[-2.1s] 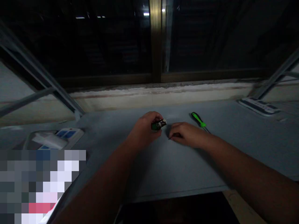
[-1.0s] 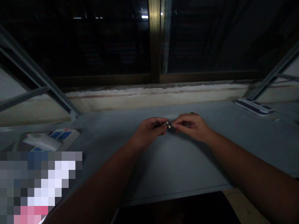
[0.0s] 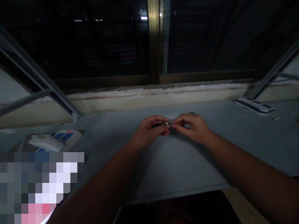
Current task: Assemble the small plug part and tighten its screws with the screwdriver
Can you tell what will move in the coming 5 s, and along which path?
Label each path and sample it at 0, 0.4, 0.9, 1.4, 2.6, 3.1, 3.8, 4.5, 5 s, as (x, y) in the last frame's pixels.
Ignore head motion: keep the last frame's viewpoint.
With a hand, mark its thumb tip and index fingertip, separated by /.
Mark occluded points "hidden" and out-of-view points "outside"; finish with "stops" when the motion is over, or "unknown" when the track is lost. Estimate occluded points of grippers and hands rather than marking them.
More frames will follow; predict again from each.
black plug body with metal prongs: (165, 124) (142, 114) (136, 114) (137, 114) (159, 128) (161, 130) (162, 126) (165, 123) (164, 124)
dark plug cover: hidden (147, 126) (144, 129) (152, 141) (161, 125) (162, 128) (162, 124) (167, 121) (166, 122)
left hand: (170, 127)/(169, 122) (147, 111)/(145, 108) (140, 110)/(137, 108) (145, 113)/(143, 109) (159, 116)/(165, 121) (165, 124)/(167, 123) (169, 132)/(170, 115) (168, 130)/(166, 114) (165, 127)/(166, 120)
right hand: (173, 128)/(172, 127) (169, 132)/(165, 128) (147, 131)/(145, 129) (155, 144)/(147, 142) (169, 129)/(164, 122) (167, 131)/(162, 125) (168, 128)/(169, 125) (171, 128)/(170, 120) (171, 127)/(171, 125)

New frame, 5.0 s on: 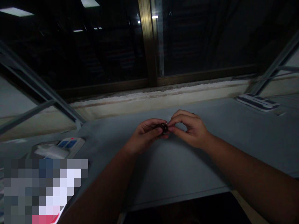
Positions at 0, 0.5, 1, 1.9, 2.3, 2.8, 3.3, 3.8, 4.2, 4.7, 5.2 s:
black plug body with metal prongs: (162, 128) (165, 130) (166, 130) (165, 132) (162, 132) (155, 129) (154, 130) (153, 130) (153, 129) (153, 130) (155, 130)
dark plug cover: (162, 127) (165, 128) (166, 129) (165, 131) (161, 130) (157, 130) (153, 129) stops
left hand: (163, 131)/(164, 124) (164, 130)/(167, 126) (166, 130)/(168, 128) (166, 133)/(165, 128) (166, 127)/(165, 130) (166, 126)/(165, 128) (163, 125)/(164, 128) (163, 125)/(163, 128) (163, 125)/(163, 128) (164, 125)/(164, 128) (165, 127)/(164, 128)

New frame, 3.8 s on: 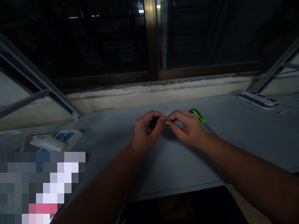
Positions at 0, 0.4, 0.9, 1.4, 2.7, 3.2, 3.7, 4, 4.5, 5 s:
black plug body with metal prongs: (154, 123) (153, 123) (154, 123) (156, 123) (160, 124) (164, 126) (165, 126) (164, 127) (164, 126) (164, 122)
dark plug cover: (153, 123) (153, 122) (153, 123) (155, 122) (161, 125) (165, 126) (167, 127) (166, 127) (165, 127) (165, 122)
left hand: (164, 118)/(164, 122) (164, 118)/(164, 122) (165, 119)/(164, 122) (166, 120)/(165, 122) (169, 129)/(165, 122) (171, 134)/(166, 122) (172, 134)/(167, 122) (174, 135)/(167, 123) (173, 136)/(166, 123) (171, 129)/(166, 118)
right hand: (167, 124)/(167, 126) (167, 125)/(167, 125) (168, 126)/(167, 126) (173, 121)/(173, 119) (186, 125)/(183, 128) (171, 125)/(170, 125) (170, 124)/(169, 124) (169, 126)/(169, 126) (168, 126)/(168, 125) (172, 119)/(168, 117)

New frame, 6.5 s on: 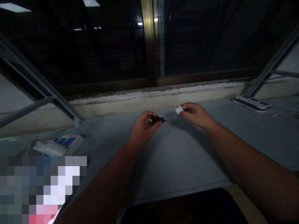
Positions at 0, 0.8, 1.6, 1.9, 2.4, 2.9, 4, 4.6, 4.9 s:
black plug body with metal prongs: (156, 120) (164, 126) (165, 127) (165, 127) (166, 128) (166, 127) stops
dark plug cover: (157, 120) (166, 127) (167, 128) (166, 128) (168, 130) (168, 128) stops
white round socket: (179, 110) (170, 117) (168, 120) (168, 121) (168, 121) (168, 120) (167, 119) (169, 117) (169, 117)
left hand: (163, 123)/(156, 117) (169, 131)/(163, 121) (170, 132)/(164, 124) (170, 132)/(164, 124) (170, 132)/(164, 124) (169, 132)/(164, 123) (169, 131)/(163, 122) stops
right hand: (179, 114)/(180, 114) (173, 123)/(173, 119) (173, 125)/(170, 123) (173, 126)/(168, 122) (173, 127)/(171, 126) (174, 125)/(172, 125) (171, 126)/(171, 125) (171, 122)/(173, 121) (171, 122)/(173, 121)

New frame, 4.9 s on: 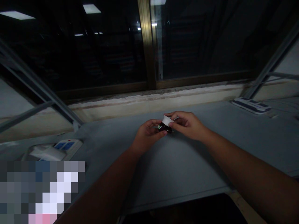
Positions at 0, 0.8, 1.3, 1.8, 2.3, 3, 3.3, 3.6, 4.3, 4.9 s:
black plug body with metal prongs: (164, 128) (165, 129) (162, 129) (165, 129) (165, 131) (160, 130) (160, 131) (161, 133) (158, 134) (158, 134)
white round socket: (167, 121) (167, 122) (165, 122) (163, 123) (161, 127) (162, 131) (163, 132) (164, 133) stops
green and black screwdriver: hidden hidden hidden (196, 122) (196, 122) (195, 124) (194, 110) (188, 105) (184, 112) (182, 125)
left hand: (167, 134)/(162, 124) (168, 134)/(164, 124) (168, 133)/(162, 125) (169, 132)/(161, 119) (166, 128)/(160, 126) (167, 138)/(164, 126) (168, 140)/(165, 129) (168, 142)/(169, 125) (168, 140)/(170, 130) (168, 139)/(171, 132)
right hand: (170, 125)/(172, 125) (169, 127)/(169, 125) (169, 130)/(166, 126) (167, 135)/(161, 124) (166, 138)/(161, 129) (192, 125)/(191, 117) (191, 103)/(193, 87) (191, 102)/(204, 81) (185, 121)/(195, 101) (181, 133)/(196, 118)

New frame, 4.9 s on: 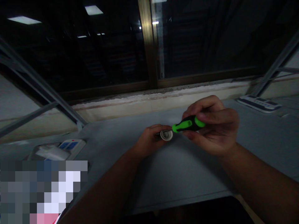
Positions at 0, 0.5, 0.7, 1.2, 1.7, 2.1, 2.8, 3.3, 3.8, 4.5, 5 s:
right hand: (183, 134)/(199, 119) (188, 142)/(210, 134) (203, 140)/(202, 131) (200, 139)/(206, 129) (194, 136)/(202, 127) (192, 141)/(197, 126) (181, 136)/(197, 128) (179, 137)/(199, 127) (179, 137)/(197, 125) (180, 136)/(202, 128) (184, 132)/(207, 121)

